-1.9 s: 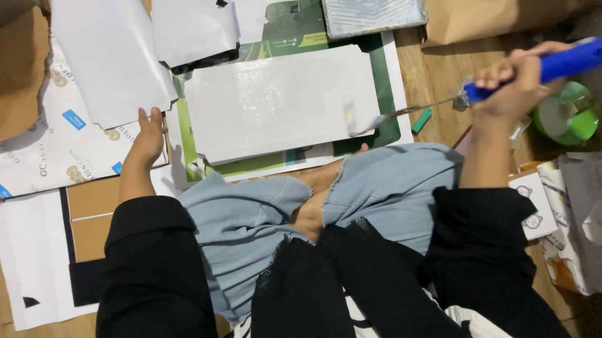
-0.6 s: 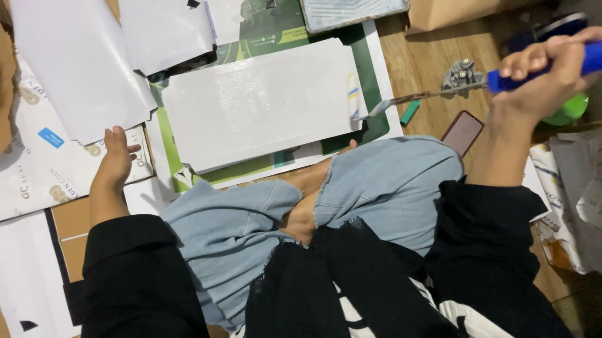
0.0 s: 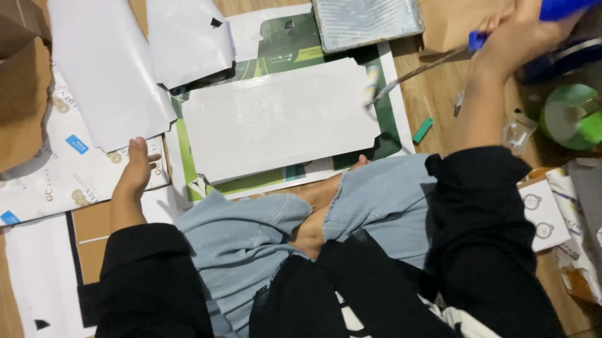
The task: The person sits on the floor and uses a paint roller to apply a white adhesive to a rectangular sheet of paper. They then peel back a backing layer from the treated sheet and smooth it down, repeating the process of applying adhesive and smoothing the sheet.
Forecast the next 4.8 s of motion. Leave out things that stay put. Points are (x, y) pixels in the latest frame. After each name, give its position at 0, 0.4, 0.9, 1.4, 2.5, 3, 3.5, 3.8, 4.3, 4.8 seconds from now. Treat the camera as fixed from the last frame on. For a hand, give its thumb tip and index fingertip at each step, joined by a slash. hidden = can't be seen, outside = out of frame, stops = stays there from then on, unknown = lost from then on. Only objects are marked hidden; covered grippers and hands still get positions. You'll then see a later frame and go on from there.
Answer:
paint roller with blue handle: (472, 43) (462, 23) (360, 48) (492, 64) (386, 93) (460, 75) (483, 87) (400, 142) (393, 129) (383, 76)
left hand: (138, 137)/(131, 140) (165, 133)/(155, 134) (179, 130)/(167, 128) (178, 132)/(168, 133) (181, 133)/(182, 137) (173, 132)/(172, 138) (166, 134)/(169, 142) (167, 133)/(170, 146) (178, 133)/(178, 139) (171, 127)/(174, 130)
right hand: outside outside (398, 9)/(407, 18) (545, 15)/(540, 39) (420, 43)/(429, 57) (508, 23)/(525, 30) (534, 38)/(549, 49) (440, 108)/(455, 110) (427, 95)/(444, 97) (414, 37)/(428, 37)

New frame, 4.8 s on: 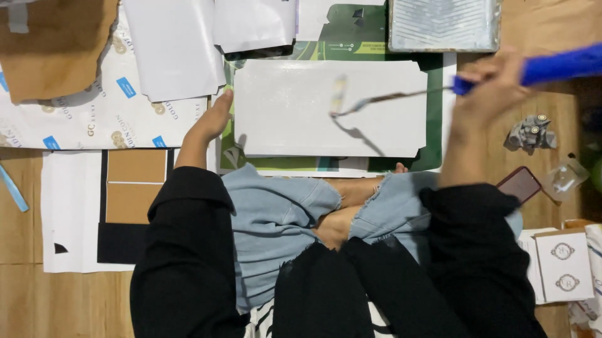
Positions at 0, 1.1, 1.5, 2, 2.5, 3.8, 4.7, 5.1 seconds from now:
paint roller with blue handle: (456, 86) (553, 82) (465, 109) (532, 113) (558, 95) (565, 87) (581, 92) (571, 127)
right hand: (504, 53)/(520, 56) outside (547, 76)/(546, 83) outside/(593, 95) outside outside outside outside

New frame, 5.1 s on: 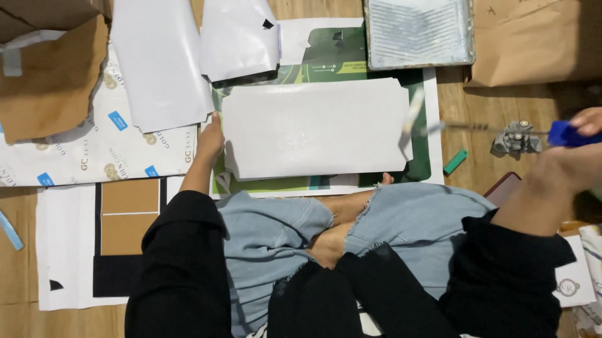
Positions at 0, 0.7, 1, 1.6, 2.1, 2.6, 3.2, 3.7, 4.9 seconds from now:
paint roller with blue handle: (551, 133) (486, 103) (466, 107) (465, 112) stops
left hand: (212, 113)/(218, 128) (214, 113)/(219, 125) (214, 115)/(216, 127) (216, 116)/(217, 129) (216, 118)/(217, 132) (222, 119)/(217, 132) (224, 118)/(217, 129) (223, 119)/(216, 132) (231, 124)/(216, 131)
right hand: (596, 120)/(593, 123) (520, 120)/(495, 125) (480, 118)/(461, 122) (410, 122)/(418, 126) (406, 125)/(416, 130) (407, 122)/(415, 125) (416, 114)/(418, 111) (409, 130)/(415, 137) (402, 159)/(418, 131)

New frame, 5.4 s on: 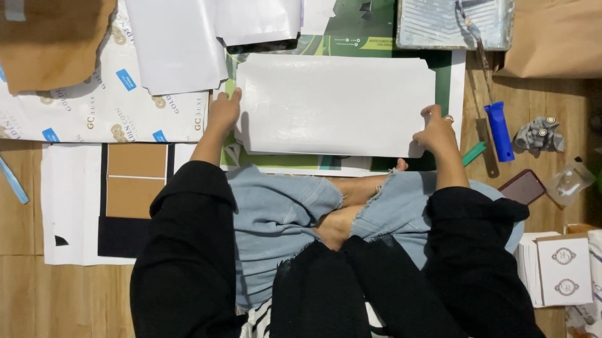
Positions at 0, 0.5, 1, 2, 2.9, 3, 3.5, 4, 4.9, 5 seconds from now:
left hand: (239, 90)/(227, 99) (249, 98)/(232, 101) (253, 99)/(231, 99) (245, 95)/(225, 93) (257, 101)/(234, 100) (256, 101)/(234, 100) (256, 96)/(232, 97) (245, 94)/(237, 92) (253, 100)/(258, 88) (255, 99)/(259, 88)
right hand: (417, 143)/(426, 115) (419, 127)/(440, 112) (419, 120)/(441, 112) (385, 118)/(394, 104) (391, 118)/(397, 106) (389, 120)/(396, 106) (369, 141)/(384, 107) (365, 145)/(380, 107) stops

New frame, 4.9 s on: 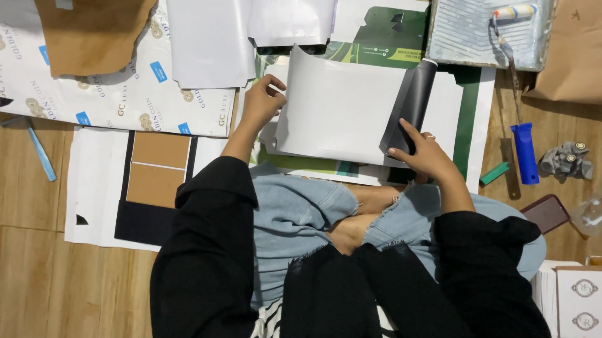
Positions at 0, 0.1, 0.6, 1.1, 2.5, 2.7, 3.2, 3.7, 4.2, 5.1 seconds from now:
white notched paper sheet with black underside: (348, 111) (349, 111) (348, 111) (343, 111) (344, 113) (342, 113) (345, 114) (356, 107) (364, 108) (360, 111)
left hand: (277, 100)/(282, 90) (279, 100)/(283, 90) (280, 101)/(280, 90) (277, 95)/(253, 86) (277, 111)/(252, 107) (275, 110)/(250, 106) (333, 147)/(330, 101) (352, 157)/(364, 116) (334, 155)/(355, 111) (349, 148)/(353, 142)
right hand: (385, 152)/(400, 122) (385, 152)/(400, 122) (385, 158)/(401, 122) (383, 168)/(409, 114) (373, 155)/(418, 115) (366, 162)/(401, 120) (368, 155)/(408, 119) (374, 147)/(412, 135) (383, 135)/(418, 133) (460, 136)/(469, 129)

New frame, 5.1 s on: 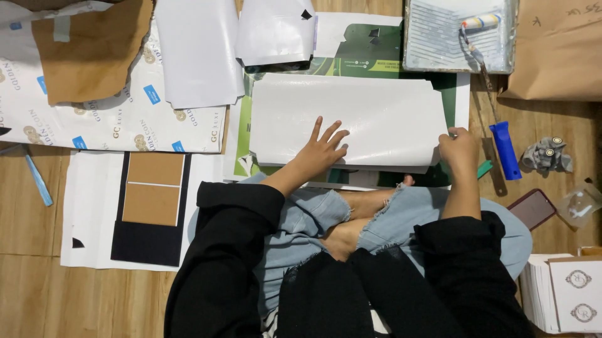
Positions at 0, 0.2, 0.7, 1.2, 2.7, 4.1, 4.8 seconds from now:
white notched paper sheet with black underside: (347, 120) (346, 121) (343, 122) (343, 122) (349, 118) (341, 117) (341, 132)
left hand: (339, 155)/(342, 150) (339, 157)/(345, 152) (336, 160)/(340, 158) (335, 160)/(338, 159) (323, 154)/(335, 140) (249, 113)/(241, 108) (266, 135)/(249, 115)
right hand: (444, 138)/(452, 131) (441, 142)/(450, 135) (433, 148)/(447, 137) (434, 150)/(446, 135) (436, 141)/(455, 118) (423, 140)/(440, 121) (432, 132)/(435, 135)

